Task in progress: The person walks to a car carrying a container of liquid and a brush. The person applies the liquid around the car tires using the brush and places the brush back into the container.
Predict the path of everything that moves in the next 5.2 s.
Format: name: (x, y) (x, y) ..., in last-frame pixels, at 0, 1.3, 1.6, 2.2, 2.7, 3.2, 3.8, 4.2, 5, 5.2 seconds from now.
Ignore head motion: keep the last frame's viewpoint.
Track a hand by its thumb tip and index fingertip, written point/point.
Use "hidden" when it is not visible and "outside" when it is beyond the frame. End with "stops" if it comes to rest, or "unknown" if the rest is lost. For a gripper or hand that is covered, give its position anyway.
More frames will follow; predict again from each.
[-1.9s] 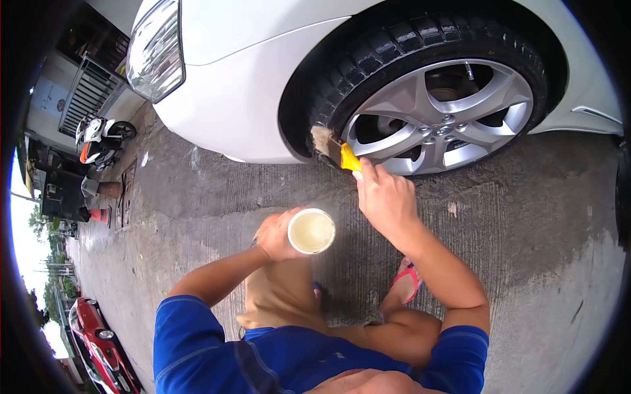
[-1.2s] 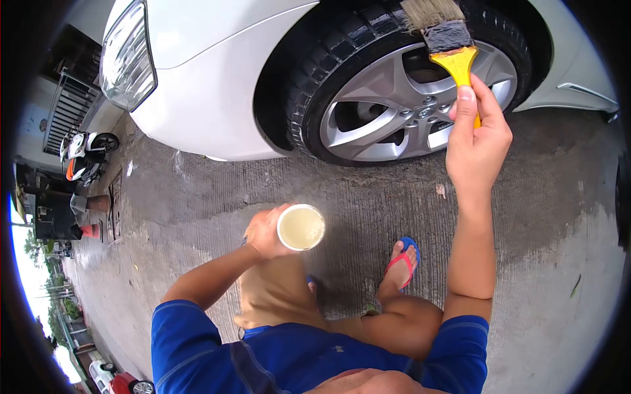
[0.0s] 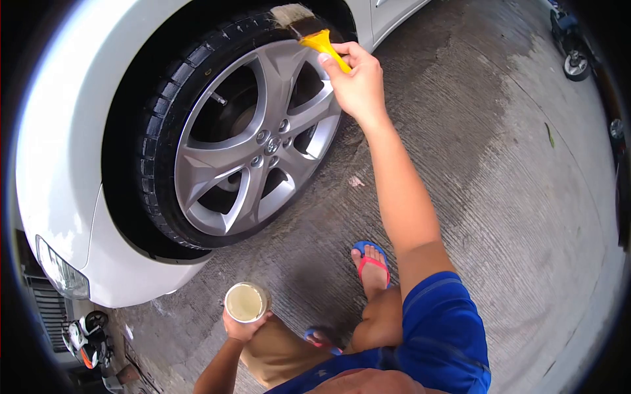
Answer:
white plastic jar: (246, 302) (248, 303) (248, 306) (246, 311) (247, 311) (245, 312) (243, 316) (245, 313) stops
yellow-handled paintbrush: (314, 38) (203, 224) (221, 240) (265, 231) (276, 237) (226, 252) (295, 216) (249, 246) (286, 219) (244, 243)
right hand: (322, 56)/(328, 52) (234, 238)/(221, 221) (249, 247)/(237, 236) (288, 237)/(280, 230) (294, 243)/(286, 235) (248, 266)/(240, 251) (302, 226)/(302, 215) (266, 255)/(263, 244) (295, 227)/(293, 216) (255, 251)/(254, 240)

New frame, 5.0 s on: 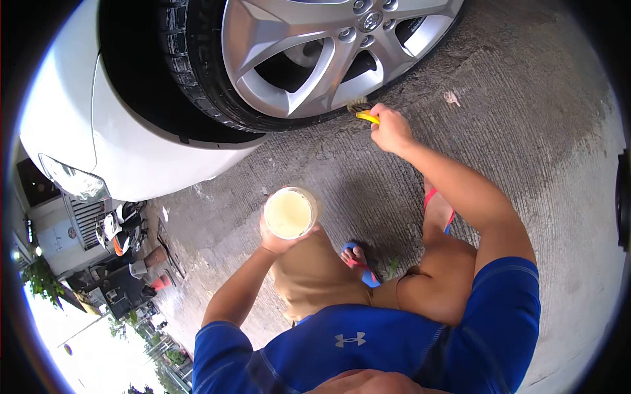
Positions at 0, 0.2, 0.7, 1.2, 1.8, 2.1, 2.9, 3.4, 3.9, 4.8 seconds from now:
white plastic jar: (291, 213) (293, 213) (293, 209) (295, 209) (292, 206) (295, 208) (291, 214) (300, 216) (306, 286) hidden
yellow-handled paintbrush: (365, 114) (309, 132) (291, 137) (220, 71) outside (382, 22) (408, 94) (425, 80) hidden hidden
left hand: (315, 230)/(290, 195) (313, 229)/(291, 191) (312, 228)/(291, 196) (315, 229)/(292, 195) (317, 232)/(293, 194) (321, 233)/(296, 194) (316, 236)/(294, 196) (327, 237)/(303, 193) (354, 318)/(331, 246) unknown
right hand: (374, 126)/(375, 113) (321, 144)/(323, 131) (310, 153)/(309, 137) (258, 109)/(258, 77) outside unknown

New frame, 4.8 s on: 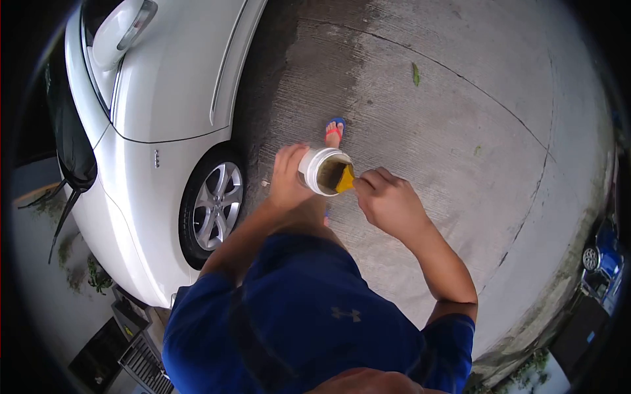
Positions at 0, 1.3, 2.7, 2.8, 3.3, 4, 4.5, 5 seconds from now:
white plastic jar: (325, 171) outside outside outside outside stops
yellow-handled paintbrush: (344, 179) outside hidden hidden hidden hidden outside outside
left hand: (321, 181)/(309, 148) outside outside outside outside stops

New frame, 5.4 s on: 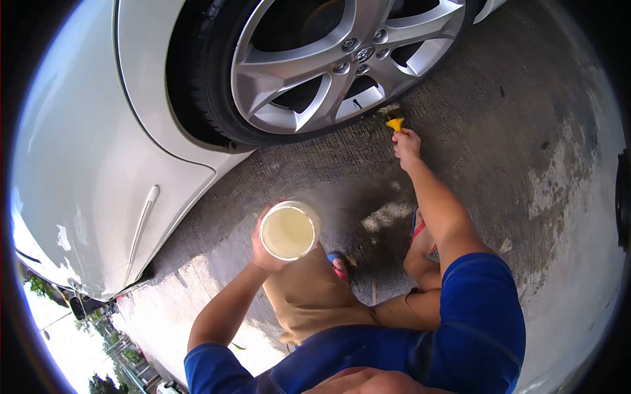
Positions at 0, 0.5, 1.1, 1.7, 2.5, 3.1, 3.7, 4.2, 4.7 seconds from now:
white plastic jar: (289, 230) (299, 219) (291, 221) (299, 227) (301, 222) (297, 219) (302, 213) stops
yellow-handled paintbrush: (394, 122) (346, 143) (234, 139) (280, 154) (273, 146) (248, 98) (273, 59) outside outside
left hand: (309, 246)/(291, 213) (308, 240)/(281, 197) (299, 242)/(270, 200) (304, 245)/(279, 202) (307, 241)/(282, 199) (305, 238)/(281, 196) (308, 234)/(286, 191) (312, 233)/(292, 187) (311, 236)/(290, 187)
right hand: (394, 131)/(395, 129) (350, 149)/(349, 149) (255, 154)/(252, 160) (296, 162)/(297, 165) (292, 162)/(291, 164) (273, 125)/(259, 129) (299, 102)/(289, 95) outside outside

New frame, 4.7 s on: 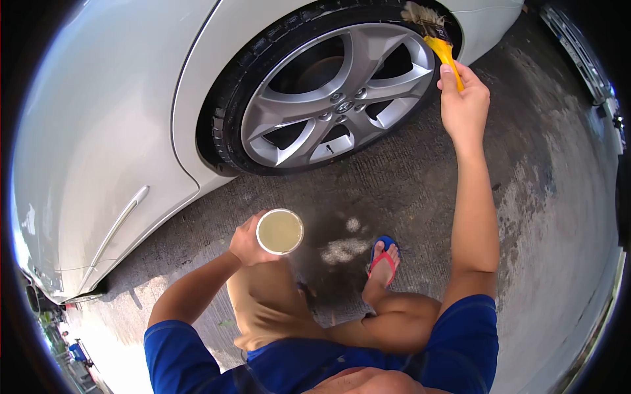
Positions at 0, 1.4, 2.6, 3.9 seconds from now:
yellow-handled paintbrush: (438, 46) (468, 77) (456, 83) (437, 110)
left hand: (283, 256)/(270, 210) (287, 254)/(273, 215) (292, 252)/(282, 219) (294, 252)/(281, 217)
right hand: (443, 66)/(445, 65) (468, 92)/(473, 87) (457, 93)/(462, 90) (436, 121)/(442, 115)

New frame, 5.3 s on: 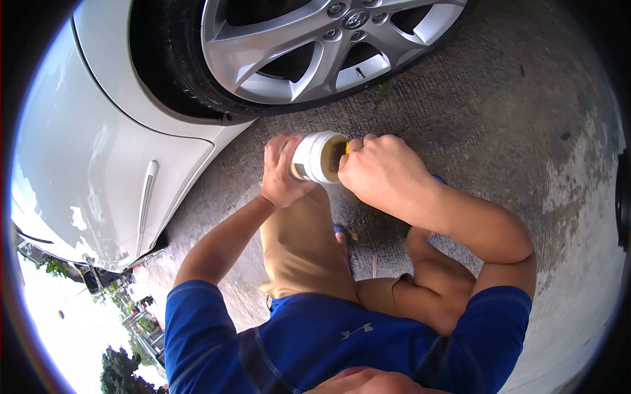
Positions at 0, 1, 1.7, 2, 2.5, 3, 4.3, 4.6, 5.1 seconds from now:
white plastic jar: (317, 158) (301, 156) (295, 160) (297, 158) (293, 160) (289, 162) (289, 171) (281, 177) (271, 183)
yellow-handled paintbrush: (343, 150) (427, 97) (454, 62) (399, 96) (438, 70) (488, 42) (362, 102) (385, 98) (353, 110)
left hand: (311, 179)/(301, 137) (312, 181)/(285, 137) (313, 185)/(284, 144) (317, 184)/(290, 144) (312, 186)/(286, 151) (311, 188)/(282, 152) (303, 195)/(275, 152) (294, 201)/(265, 159) (290, 206)/(265, 170)
right hand: (363, 173)/(365, 168) (439, 107)/(437, 101) (456, 75)/(463, 69) (405, 106)/(409, 99) (513, 38)/(521, 33) (496, 53)/(497, 46) (370, 108)/(374, 107) (386, 106)/(389, 109) (360, 114)/(364, 115)

